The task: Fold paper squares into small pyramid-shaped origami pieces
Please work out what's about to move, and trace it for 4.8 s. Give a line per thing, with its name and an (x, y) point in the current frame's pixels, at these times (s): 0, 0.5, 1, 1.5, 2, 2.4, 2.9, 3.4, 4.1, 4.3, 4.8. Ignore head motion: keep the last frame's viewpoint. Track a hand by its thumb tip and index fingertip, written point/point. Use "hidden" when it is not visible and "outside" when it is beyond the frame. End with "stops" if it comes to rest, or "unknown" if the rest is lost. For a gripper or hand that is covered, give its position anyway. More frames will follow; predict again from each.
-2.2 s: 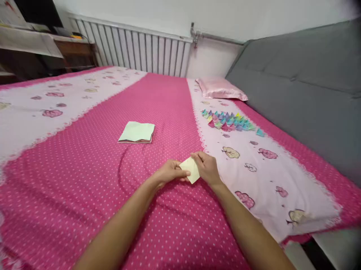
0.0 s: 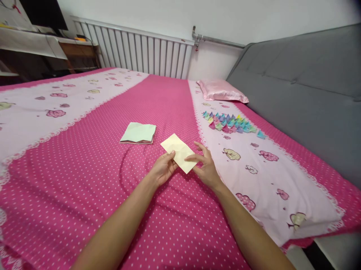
left hand: (175, 152)/(179, 149) (177, 152)/(181, 150) (182, 155)/(186, 154) (183, 155)/(190, 156) (187, 159)/(189, 156) (182, 154)/(183, 152) (180, 152)/(181, 151) (173, 155)/(177, 150) (179, 154)/(180, 150) (182, 156)/(181, 151) (183, 157)/(183, 152)
right hand: (191, 164)/(186, 159) (191, 161)/(188, 156) (186, 164)/(185, 159) (192, 157)/(192, 158) (190, 159)/(196, 153) (192, 156)/(194, 153) (191, 160)/(191, 155) (190, 162)/(200, 140) (191, 162)/(187, 155) (191, 162)/(187, 156) (192, 157)/(189, 157)

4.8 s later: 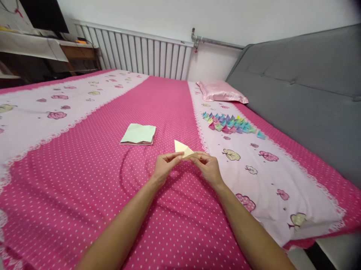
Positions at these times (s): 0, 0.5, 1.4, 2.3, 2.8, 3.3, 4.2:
pale yellow origami paper: (183, 149) (187, 151) (191, 155) (192, 162) (194, 164) (194, 162) (190, 169)
left hand: (184, 158)/(184, 153) (186, 160)/(184, 151) (188, 163)/(186, 161) (186, 159)/(185, 162) (187, 160)/(186, 164) (186, 159)/(185, 162) (192, 162)/(196, 158)
right hand: (192, 157)/(189, 158) (194, 157)/(199, 154) (190, 160)/(190, 160) (199, 155)/(191, 158) (199, 153)/(197, 163) (198, 155)/(194, 159) (189, 163)/(188, 157)

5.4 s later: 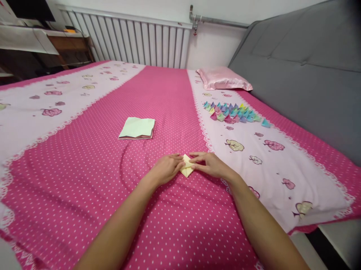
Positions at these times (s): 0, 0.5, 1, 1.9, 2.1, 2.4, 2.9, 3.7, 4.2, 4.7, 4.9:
left hand: (186, 164)/(188, 166) (181, 165)/(183, 165) (187, 171)/(184, 155) (183, 166)/(174, 172) (181, 163)/(175, 169) (180, 166)/(176, 168) (182, 181)/(175, 169) (183, 172)/(183, 171) (180, 169)/(183, 171) (179, 166)/(180, 169) (178, 163)/(177, 166)
right hand: (192, 166)/(186, 164) (191, 167)/(188, 160) (186, 170)/(185, 155) (194, 170)/(197, 175) (192, 161)/(196, 169) (189, 164)/(195, 166) (187, 179)/(196, 168) (193, 172)/(194, 168) (192, 173)/(195, 167) unknown

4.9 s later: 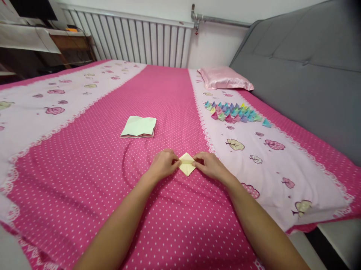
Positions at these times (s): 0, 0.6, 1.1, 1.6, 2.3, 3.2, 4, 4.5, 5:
pale yellow origami paper: (187, 164) (187, 164) (186, 164) (186, 164) (188, 150) (188, 151) (188, 151) (188, 149) (188, 147)
left hand: (179, 161)/(178, 165) (179, 160)/(181, 160) (179, 162)/(182, 161) (173, 165)/(182, 162) (179, 160)/(181, 158) (189, 155)/(189, 159) (186, 153)/(190, 155) (181, 150)/(190, 151) (187, 152)/(191, 153)
right hand: (194, 163)/(193, 166) (193, 161)/(189, 158) (192, 163)/(189, 159) (201, 167)/(188, 158) (195, 153)/(191, 153) (194, 154)/(194, 143) (194, 154)/(188, 149) (191, 156)/(186, 149) (193, 152)/(197, 143)

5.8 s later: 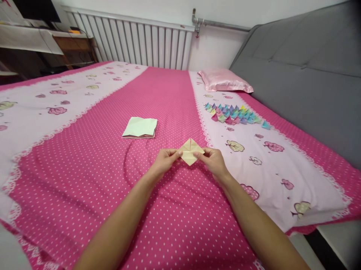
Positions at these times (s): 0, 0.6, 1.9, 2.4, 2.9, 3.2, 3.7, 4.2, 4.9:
pale yellow origami paper: (190, 151) (187, 150) (183, 150) (182, 152) (182, 153) (187, 153) (190, 158) (192, 161) (189, 157)
right hand: (194, 153)/(194, 155) (195, 151)/(192, 154) (191, 156)/(187, 155) (191, 156)/(189, 155) (192, 155)/(190, 156) (190, 157)/(189, 148) (193, 156)/(189, 152) (194, 159)/(188, 158) (192, 154)/(190, 154)

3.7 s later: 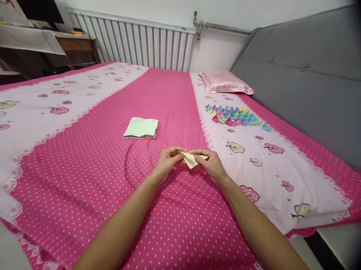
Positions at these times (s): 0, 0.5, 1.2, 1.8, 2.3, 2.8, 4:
pale yellow origami paper: (191, 159) (193, 162) (190, 157) (192, 159) (193, 162) (185, 152) (189, 154)
left hand: (187, 155)/(188, 153) (189, 158)/(187, 158) (193, 157)/(190, 152) (191, 156)/(191, 159) (191, 157)/(191, 161) (184, 150)/(185, 152) (187, 152)/(188, 153)
right hand: (194, 156)/(190, 153) (195, 159)/(189, 159) (193, 155)/(191, 155) (194, 152)/(193, 152) (197, 150)/(197, 153) (191, 158)/(190, 149) (191, 157)/(190, 149)

